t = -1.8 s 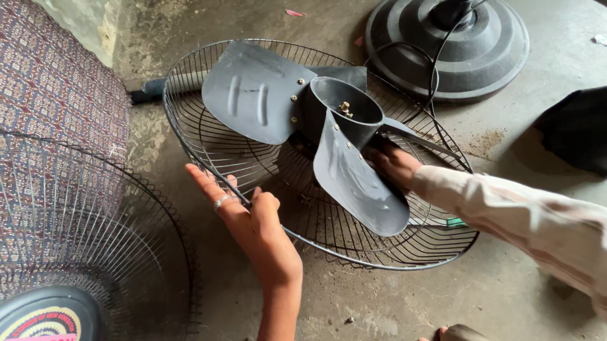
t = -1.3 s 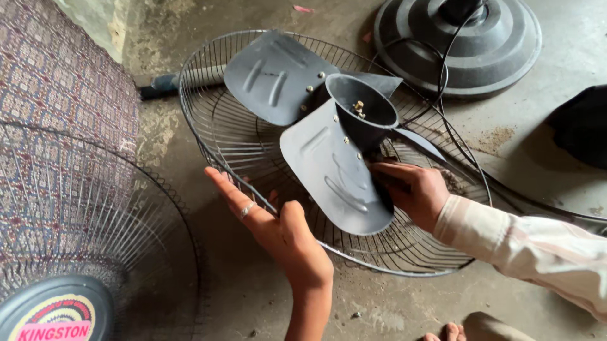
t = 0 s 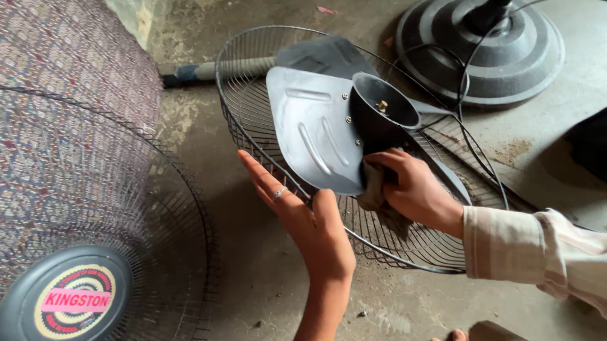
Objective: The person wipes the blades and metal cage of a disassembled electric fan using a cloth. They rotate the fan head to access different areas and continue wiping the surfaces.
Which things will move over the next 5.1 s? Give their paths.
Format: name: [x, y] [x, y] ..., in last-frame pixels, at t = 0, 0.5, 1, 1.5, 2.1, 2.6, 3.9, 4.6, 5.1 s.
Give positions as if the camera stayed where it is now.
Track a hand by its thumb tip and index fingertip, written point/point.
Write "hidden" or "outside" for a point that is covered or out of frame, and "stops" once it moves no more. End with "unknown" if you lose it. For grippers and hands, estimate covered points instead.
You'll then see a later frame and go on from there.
fan head with gray blades and wire cage: [358, 145] [357, 150] [360, 145] [364, 142] [372, 145] [371, 144] [360, 141] stops
dirty beige cloth: [381, 194] [375, 190] [409, 211] [378, 189] [385, 183] [373, 177] [386, 191] [390, 187] [419, 231]
right hand: [390, 185]/[366, 157] [372, 164]/[369, 157] [405, 211]/[405, 193] [391, 186]/[387, 167] [393, 189]/[396, 193] [373, 191]/[370, 184] [384, 183]/[376, 172] [389, 171]/[384, 151] [437, 252]/[431, 243]

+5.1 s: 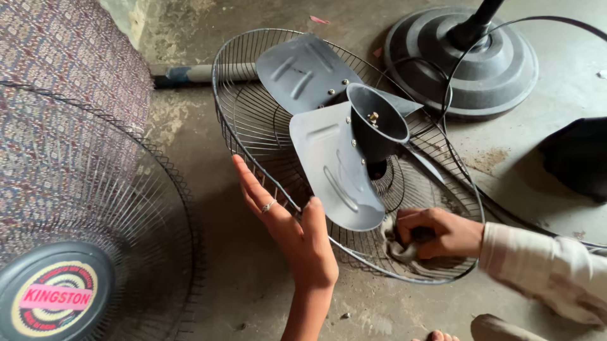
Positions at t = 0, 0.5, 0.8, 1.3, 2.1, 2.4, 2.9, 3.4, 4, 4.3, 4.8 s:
fan head with gray blades and wire cage: [349, 153] [347, 154] [346, 154] [346, 151] [348, 153] [348, 154] [349, 152] [348, 153] [350, 153] [352, 157] [363, 179]
dirty beige cloth: [403, 242] [397, 195] [430, 254] [407, 195] [423, 195] [419, 241] [405, 194] [430, 227] [406, 189] [437, 243] [467, 185]
left hand: [315, 203]/[239, 163] [305, 190]/[234, 158] [306, 191]/[233, 156] [306, 188]/[235, 156] [307, 192]/[235, 158] [307, 191]/[234, 156] [308, 190]/[235, 156] [310, 196]/[236, 160] [309, 197]/[236, 161] [310, 196]/[237, 161] [335, 246]/[257, 214]
right hand: [420, 262]/[415, 254] [396, 209]/[385, 181] [447, 263]/[426, 255] [410, 214]/[396, 185] [448, 211]/[433, 195] [436, 257]/[411, 241] [412, 226]/[403, 189] [444, 244]/[438, 224] [408, 223]/[402, 206] [447, 245]/[447, 246] [490, 187]/[479, 180]

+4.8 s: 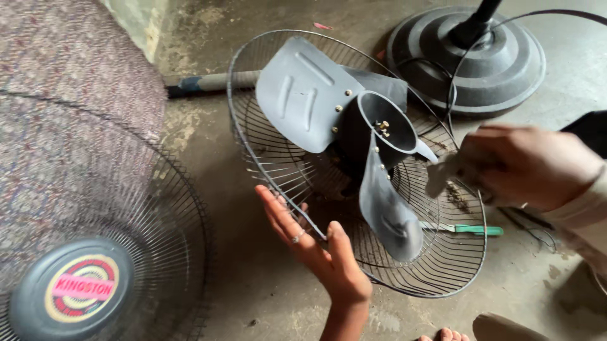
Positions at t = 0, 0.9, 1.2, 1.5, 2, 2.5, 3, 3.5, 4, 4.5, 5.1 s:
fan head with gray blades and wire cage: [358, 163] [362, 174] [354, 151] [360, 149] [360, 158] [361, 159] [362, 164] [353, 165] [349, 150] [360, 154] [363, 159]
dirty beige cloth: [460, 173] [367, 192] [357, 177] [393, 185] [416, 189] [463, 154] [350, 184] [345, 186] [361, 177] [355, 172] [391, 189]
left hand: [334, 223]/[263, 196] [352, 227]/[271, 194] [285, 158]/[239, 135] [296, 176]/[245, 149] [300, 185]/[251, 158] [309, 200]/[257, 168] [312, 207]/[261, 175] [315, 203]/[264, 170] [294, 157]/[214, 124] [311, 163]/[259, 124] [279, 159]/[224, 127]
right hand: [481, 174]/[472, 168] [390, 200]/[354, 170] [381, 179]/[361, 161] [401, 196]/[382, 180] [445, 219]/[429, 210] [435, 130]/[419, 138] [353, 182]/[319, 184] [362, 214]/[335, 187] [394, 197]/[359, 181] [356, 186]/[351, 166] [412, 215]/[378, 179]

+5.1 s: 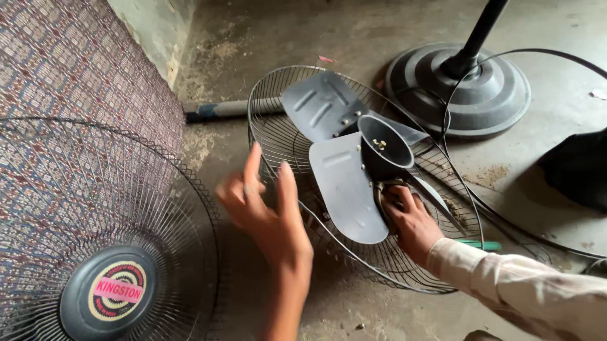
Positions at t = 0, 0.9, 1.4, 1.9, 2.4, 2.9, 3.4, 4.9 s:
fan head with gray blades and wire cage: [362, 177] [372, 180] [382, 189] [385, 197] [377, 182] [383, 187] [378, 189] [369, 182]
dirty beige cloth: [389, 204] [446, 208] [410, 138] [314, 173] [354, 242] [365, 248] [358, 249] [358, 243]
left hand: [288, 176]/[244, 151] [288, 186]/[249, 140] [296, 201]/[255, 159] [301, 217]/[264, 187] [283, 182]/[255, 157] [305, 219]/[269, 186] [302, 229]/[268, 194] [302, 217]/[267, 182]
right hand: [409, 228]/[377, 195] [446, 205]/[451, 203] [451, 139]/[430, 107] [342, 184]/[327, 136] [385, 258]/[359, 228] [387, 251]/[369, 210] [368, 270]/[347, 244] [363, 261]/[350, 242]

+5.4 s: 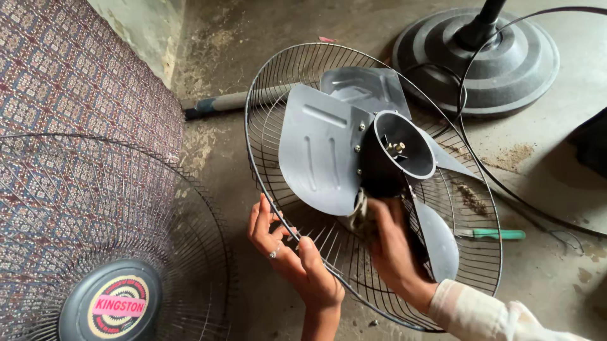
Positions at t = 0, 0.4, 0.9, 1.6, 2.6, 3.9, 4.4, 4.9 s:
fan head with gray blades and wire cage: [375, 185] [375, 187] [381, 182] [389, 164] [377, 166] [361, 163] stops
dirty beige cloth: [362, 216] [346, 230] [311, 228] [310, 208] [327, 213] [391, 205] [327, 203] [435, 199]
left hand: [306, 239]/[264, 202] [315, 248]/[271, 209] [305, 240]/[263, 200] [270, 198]/[248, 165] [263, 182]/[237, 166] [255, 146]/[228, 139] [246, 147]/[227, 139] [252, 138]/[227, 135]
right hand: [371, 237]/[359, 203] [360, 256]/[341, 227] [341, 266]/[311, 242] [350, 251]/[313, 224] [364, 243]/[342, 236] [401, 234]/[386, 215] [344, 197]/[324, 185] [482, 230]/[463, 203]

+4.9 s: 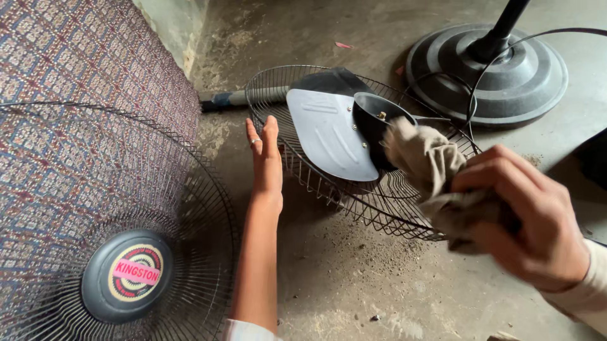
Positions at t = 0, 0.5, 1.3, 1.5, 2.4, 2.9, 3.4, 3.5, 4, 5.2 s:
fan head with gray blades and wire cage: [372, 150] [375, 153] [370, 151] [369, 148] [343, 125] [342, 129] [358, 135] [358, 135] [358, 135] [353, 134]
dirty beige cloth: [441, 185] [411, 237] [362, 208] [458, 235] [303, 151] [467, 170] [346, 222] [303, 231] [334, 240] [372, 215]
left hand: [270, 122]/[245, 121] [277, 126]/[251, 121] [275, 119]/[252, 115] [272, 114]/[248, 112] [233, 114]/[240, 120] [231, 119]/[234, 121] [240, 187]/[247, 182] [260, 231]/[289, 206] [302, 232]/[323, 218] [336, 195]/[361, 186]
right hand: [484, 215]/[467, 188] [430, 267]/[402, 254] [386, 245]/[363, 223] [487, 271]/[453, 256] [284, 181]/[258, 161] [502, 195]/[483, 190] [372, 242]/[348, 229] [327, 260]/[295, 242] [384, 167]/[390, 165] [373, 182]/[387, 183]

